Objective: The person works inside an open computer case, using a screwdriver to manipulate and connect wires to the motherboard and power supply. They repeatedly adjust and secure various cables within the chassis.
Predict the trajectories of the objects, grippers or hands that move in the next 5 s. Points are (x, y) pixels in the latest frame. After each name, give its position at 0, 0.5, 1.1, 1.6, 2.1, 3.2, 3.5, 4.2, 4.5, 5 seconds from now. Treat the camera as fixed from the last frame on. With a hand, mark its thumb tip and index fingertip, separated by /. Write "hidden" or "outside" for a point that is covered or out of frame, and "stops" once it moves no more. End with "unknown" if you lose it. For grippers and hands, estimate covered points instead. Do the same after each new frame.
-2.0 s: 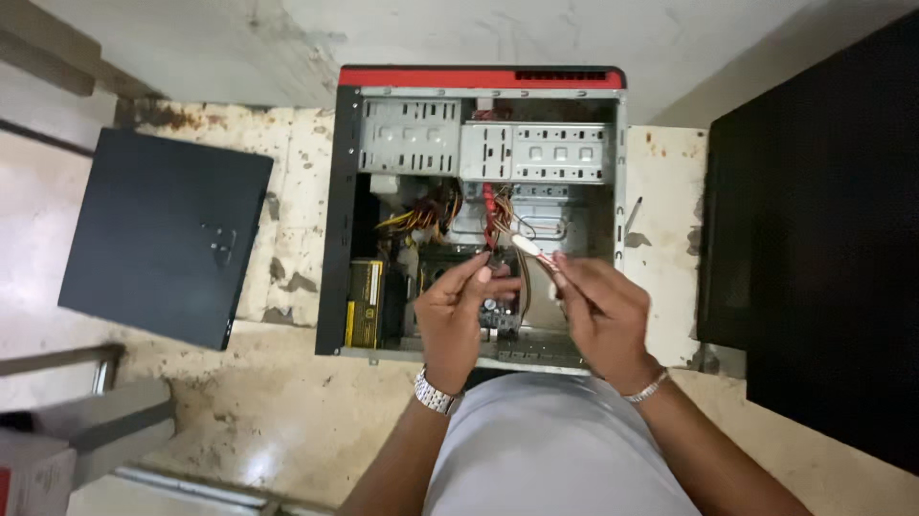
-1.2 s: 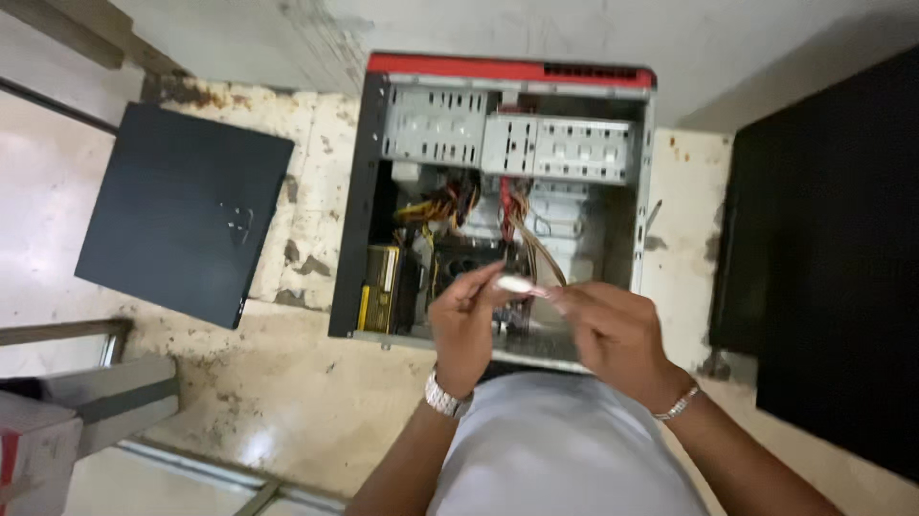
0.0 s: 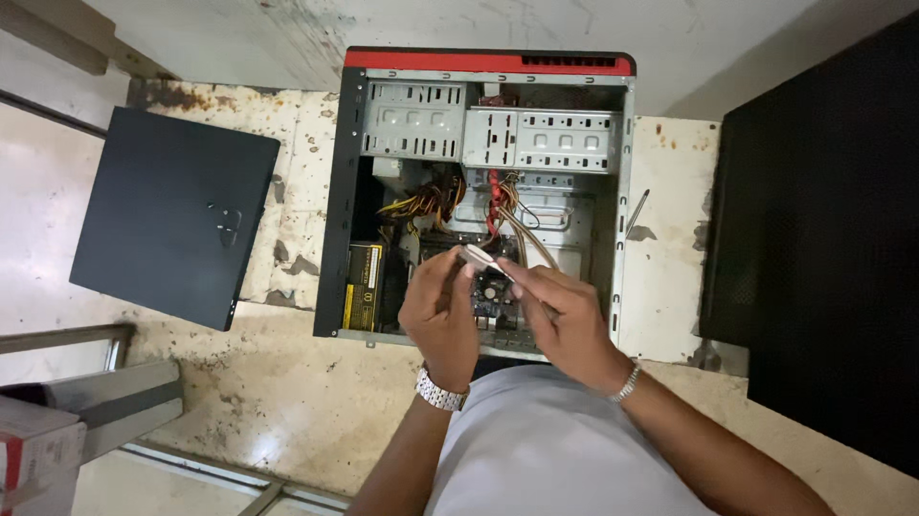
red and white toothbrush: (503, 269) (505, 275) (494, 276) (467, 274) (472, 246) (494, 242) (463, 260) (706, 255) (700, 243) (691, 255)
bundle of thin multicolored connector wires: (500, 229) (497, 233) (495, 232) (469, 228) (474, 215) (464, 223) (457, 213) (448, 212) (467, 221) (498, 217)
left hand: (464, 267)/(455, 250) (471, 283)/(459, 269) (440, 274)/(448, 281) (427, 263)/(425, 285) (438, 261)/(428, 245) (426, 248)/(428, 238) (404, 241)/(411, 254) (398, 238)/(409, 234) (421, 249)/(424, 238) (482, 255)/(489, 236)
right hand: (524, 285)/(501, 262) (529, 288)/(507, 271) (518, 294)/(490, 280) (487, 290)/(463, 275) (459, 262)/(463, 236) (458, 251)/(469, 235) (454, 283)/(449, 268) (694, 281)/(705, 256) (688, 269)/(688, 253) (499, 253)/(493, 237)

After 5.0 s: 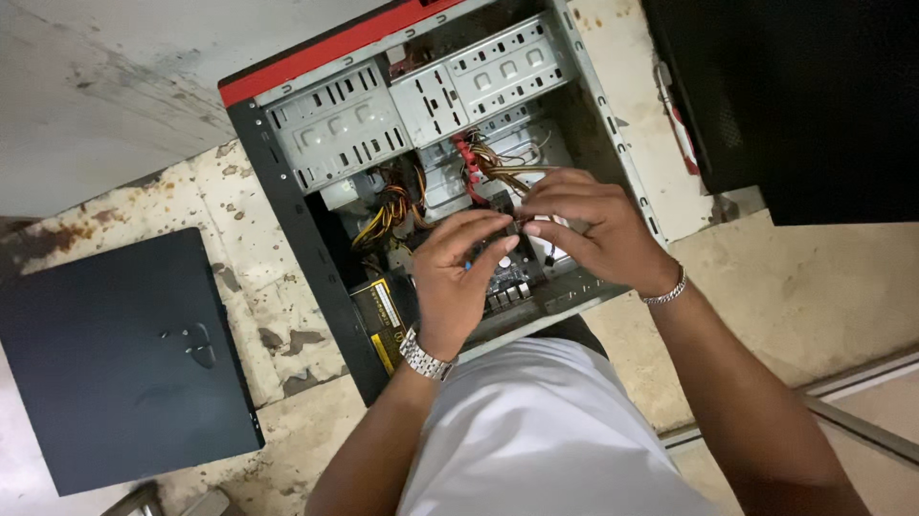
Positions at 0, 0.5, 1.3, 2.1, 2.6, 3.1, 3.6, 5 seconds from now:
bundle of thin multicolored connector wires: (505, 183) (502, 176) (506, 177) (522, 191) (517, 203) (524, 207) (524, 204) (519, 211)
left hand: (509, 232)/(506, 209) (531, 240)/(515, 218) (523, 234)/(511, 212) (370, 241)/(366, 234) (367, 240)/(368, 234) (346, 251)/(344, 236) (344, 255)/(343, 241) (362, 250)/(362, 234)
right hand: (526, 220)/(512, 208) (528, 230)/(517, 228) (530, 229)/(524, 216) (537, 244)/(558, 259) (515, 263)/(547, 277) (536, 269)/(563, 271) (532, 268)/(562, 272) (518, 226)/(520, 200)

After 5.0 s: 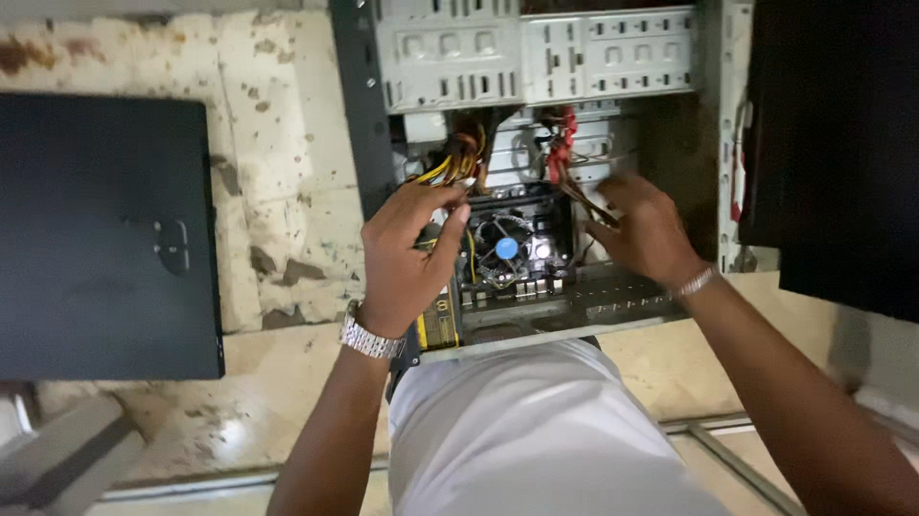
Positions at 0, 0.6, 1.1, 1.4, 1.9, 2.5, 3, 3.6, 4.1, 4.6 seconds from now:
bundle of thin multicolored connector wires: (589, 204) (599, 181) (607, 174) (603, 183) (599, 180) (581, 155) (585, 153) (577, 142) (593, 157) (590, 169)
left hand: (464, 203)/(466, 184) (598, 251)/(590, 205) (542, 194)/(537, 187) (546, 157)/(546, 149) (564, 130)/(547, 134) (528, 122)/(532, 142) (545, 139)/(549, 136) (558, 144)/(550, 158) (572, 151)/(570, 125) (565, 137)/(560, 126)
right hand: (583, 219)/(592, 192) (639, 203)/(645, 212) (644, 210)/(634, 199) (644, 205)/(637, 205) (634, 210)/(632, 225) (589, 147)/(586, 137) (589, 141)/(576, 144) (589, 124)/(580, 128) (617, 141)/(612, 160) (633, 176)/(632, 192)

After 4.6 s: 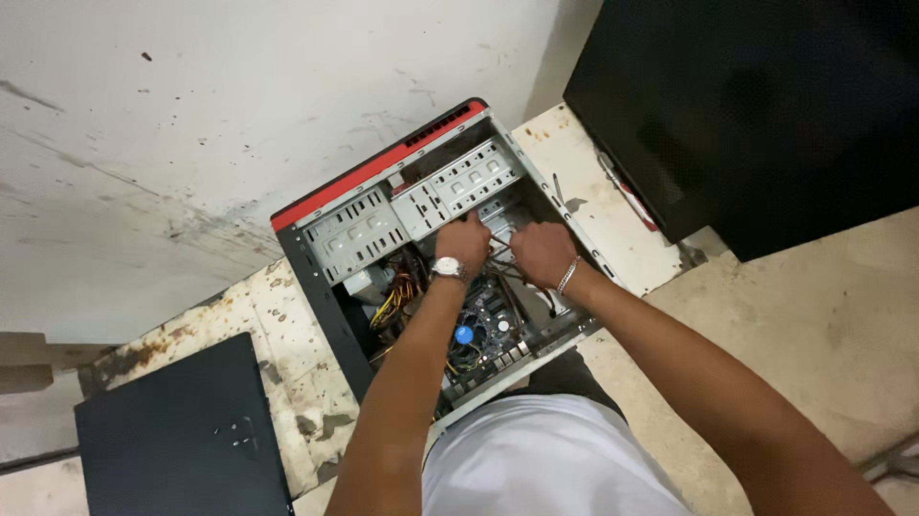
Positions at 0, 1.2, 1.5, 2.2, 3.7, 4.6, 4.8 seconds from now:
bundle of thin multicolored connector wires: (501, 255) (479, 272) (477, 293) (479, 280) (473, 290) (480, 285) (481, 283)
left hand: (480, 242)/(474, 237) (471, 331)/(469, 320) (495, 319)/(477, 299) (466, 312)/(459, 303) (463, 325)/(458, 313) (486, 320)/(478, 310) (485, 319)/(477, 311)
right hand: (521, 246)/(529, 256) (507, 286)/(505, 273) (502, 313)/(489, 303) (494, 273)/(490, 272) (509, 241)/(508, 232) (503, 315)/(492, 309) (510, 324)/(507, 321)

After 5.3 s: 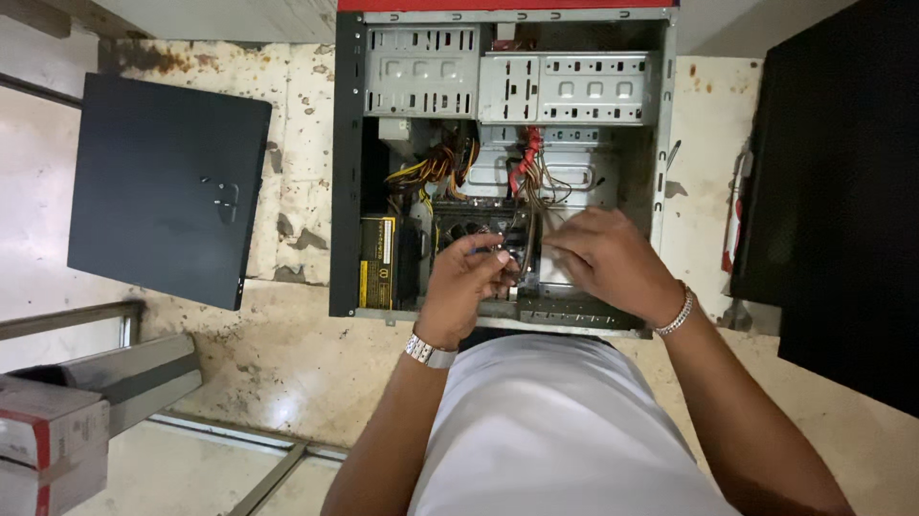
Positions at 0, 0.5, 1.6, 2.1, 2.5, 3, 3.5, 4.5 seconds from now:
red and white toothbrush: (735, 212) (735, 212) (735, 212) (735, 212) (735, 212) (735, 204) (734, 196) (601, 261)
bundle of thin multicolored connector wires: (528, 222) (519, 215) (527, 208) (516, 208) (500, 212) (545, 205) (565, 204) (515, 209)
left hand: (505, 253)/(500, 241) (502, 245)/(500, 235) (393, 251)/(389, 238) (392, 256)/(383, 238) (462, 275)/(454, 256) (508, 257)/(500, 242) (505, 265)/(513, 247) (494, 253)/(506, 244)
right hand: (555, 258)/(546, 252) (516, 273)/(505, 253) (530, 269)/(514, 253) (498, 268)/(493, 275) (509, 264)/(499, 260) (593, 228)/(593, 208) (699, 218)/(727, 206) (620, 268)/(603, 260)

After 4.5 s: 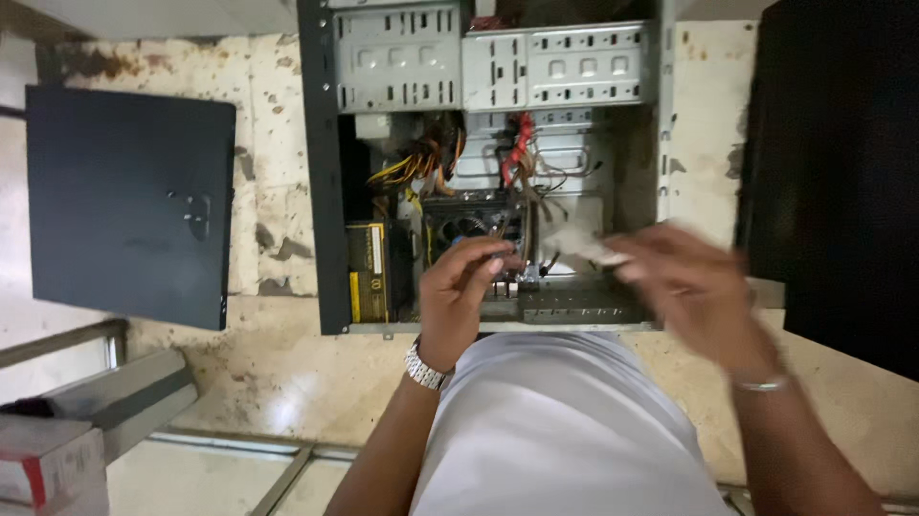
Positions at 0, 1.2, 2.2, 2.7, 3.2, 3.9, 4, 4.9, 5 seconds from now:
red and white toothbrush: (610, 258) (544, 231) (560, 243) (544, 256) (539, 258) (543, 255) (541, 246) (541, 248) (554, 242)
bundle of thin multicolored connector wires: (517, 212) (522, 188) (530, 199) (527, 200) (519, 202) (525, 202) (523, 199) (524, 202) (530, 202)
left hand: (497, 260)/(509, 249) (455, 208)/(455, 206) (479, 230)/(475, 216) (475, 223)/(474, 217) (487, 232)/(482, 228) (485, 223)/(482, 217) (506, 234)/(499, 226) (489, 228)/(480, 215) (476, 231)/(476, 220)
right hand: (633, 268)/(617, 262) (563, 239)/(547, 223) (581, 244)/(561, 239) (567, 259)/(541, 252) (560, 264)/(539, 260) (562, 267)/(546, 266) (559, 255)/(548, 257) (563, 255)/(545, 247) (571, 254)/(556, 245)

